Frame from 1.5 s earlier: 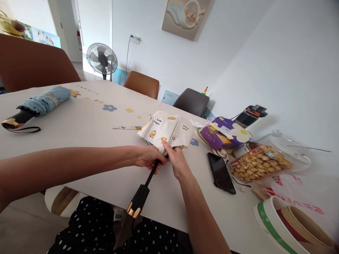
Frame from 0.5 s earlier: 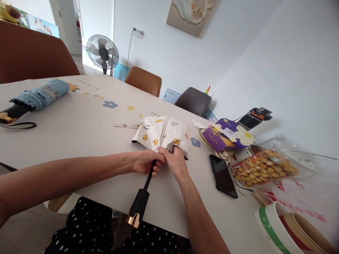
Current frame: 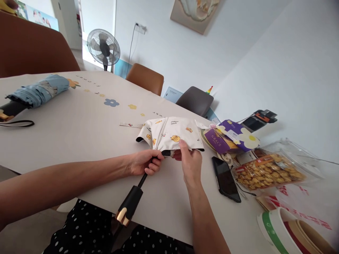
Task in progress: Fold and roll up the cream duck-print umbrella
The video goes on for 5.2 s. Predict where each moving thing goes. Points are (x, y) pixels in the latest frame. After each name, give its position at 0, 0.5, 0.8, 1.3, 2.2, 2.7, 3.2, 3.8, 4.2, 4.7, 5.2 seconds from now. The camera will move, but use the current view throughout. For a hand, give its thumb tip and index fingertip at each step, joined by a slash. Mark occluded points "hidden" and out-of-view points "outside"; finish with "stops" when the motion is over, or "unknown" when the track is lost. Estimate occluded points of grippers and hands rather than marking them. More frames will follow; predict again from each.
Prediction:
cream duck-print umbrella: (162, 141) (161, 140) (155, 141) stops
left hand: (163, 159)/(157, 156) (162, 163)/(155, 158) (163, 162)/(155, 158) (161, 156)/(152, 152) (158, 155)/(149, 150) (159, 156)/(150, 151) (163, 156)/(153, 152) (164, 140)/(155, 153) (163, 143)/(157, 154) stops
right hand: (180, 141)/(177, 145) (184, 127)/(187, 142) (148, 113)/(145, 116) (179, 142)/(180, 142) (184, 143)/(180, 142) (186, 142)/(184, 138) (183, 130)/(179, 127) (165, 121)/(155, 130) (185, 114)/(176, 119) (178, 96)/(164, 104) (149, 122)/(151, 118)

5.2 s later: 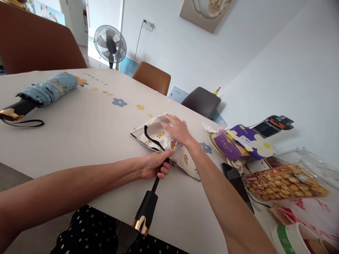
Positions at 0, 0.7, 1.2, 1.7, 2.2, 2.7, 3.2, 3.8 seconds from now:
right hand: (160, 125)/(160, 120) (182, 126)/(182, 123) (195, 155)/(198, 165) (219, 151)/(212, 145) (191, 153)/(190, 149) (182, 146)/(185, 136) (164, 124)/(169, 115) (154, 133)/(156, 128)

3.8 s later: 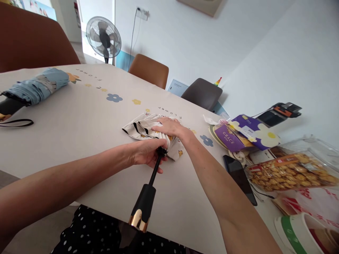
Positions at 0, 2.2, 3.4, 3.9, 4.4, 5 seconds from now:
cream duck-print umbrella: (163, 140) (163, 137) (168, 140) (170, 140) (165, 141) (164, 144)
left hand: (169, 147)/(168, 151) (167, 141)/(161, 144) (174, 148)/(168, 151) (176, 150)/(168, 153) (169, 140)/(166, 151) (174, 145)/(170, 152)
right hand: (152, 128)/(155, 122) (195, 141)/(194, 149) (196, 138)/(190, 134) (186, 145)/(181, 137) (167, 133)/(170, 121) (153, 132)/(155, 119)

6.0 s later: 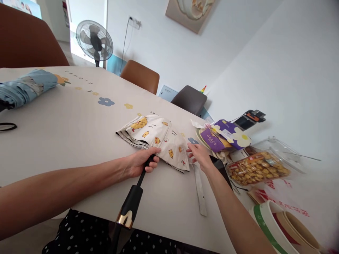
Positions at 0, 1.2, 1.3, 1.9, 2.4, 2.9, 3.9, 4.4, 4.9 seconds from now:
cream duck-print umbrella: (157, 144) (157, 143) (156, 143) (156, 143) (153, 144) (147, 145) (155, 148) (153, 147) (156, 144)
left hand: (161, 150)/(156, 153) (161, 149)/(156, 153) (161, 149)/(156, 153) (162, 147)/(157, 155) (157, 144)/(158, 154) (161, 144)/(154, 153) (166, 151)/(163, 158) (164, 152)/(157, 155) (161, 153)/(154, 152)
right hand: (187, 144)/(188, 149) (189, 138)/(181, 142) (192, 137)/(181, 142) (188, 124)/(189, 126) (151, 112)/(151, 110) (127, 113)/(127, 113) (152, 137)/(151, 135) (147, 135)/(152, 139) (192, 139)/(191, 144)

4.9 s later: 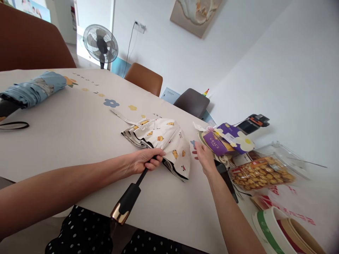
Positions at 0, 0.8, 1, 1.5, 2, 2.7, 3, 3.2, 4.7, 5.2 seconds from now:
cream duck-print umbrella: (160, 146) (163, 150) (163, 150) (162, 148) (162, 146) (157, 148) (158, 148) (157, 148) (168, 146) (175, 151)
left hand: (164, 155)/(158, 154) (167, 162)/(159, 160) (167, 161)/(158, 159) (166, 159)/(157, 157) (165, 144)/(163, 155) (158, 148)/(164, 157) (168, 154)/(165, 156) (167, 150)/(161, 154) (176, 155)/(169, 162) (180, 164)/(177, 163)
right hand: (196, 141)/(194, 146) (201, 148)/(194, 149) (203, 150)/(202, 150) (195, 151)/(189, 153) (201, 136)/(196, 135) (166, 120)/(165, 119) (165, 121)/(162, 121) (164, 115)/(160, 119) (181, 142)/(168, 144) (184, 144)/(179, 141)

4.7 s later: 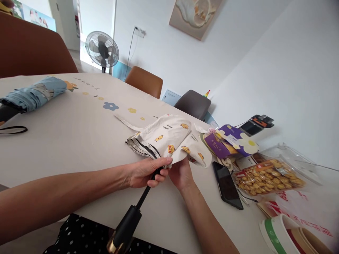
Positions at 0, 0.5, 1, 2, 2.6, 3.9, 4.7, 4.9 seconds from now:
cream duck-print umbrella: (166, 150) (173, 154) (169, 153) (161, 143) (158, 142) (163, 146) stops
left hand: (174, 159)/(167, 166) (178, 168)/(176, 167) (178, 173)/(165, 168) (167, 153)/(157, 153) (162, 150)/(155, 152) (168, 151)/(161, 157) (165, 151)/(155, 157) (164, 151)/(155, 158)
right hand: (180, 145)/(167, 147) (182, 147)/(177, 144) (179, 146)/(177, 142) (187, 147)/(185, 154) (194, 149)/(197, 155) (168, 108)/(170, 108) (195, 149)/(196, 154) (195, 155)/(195, 158)

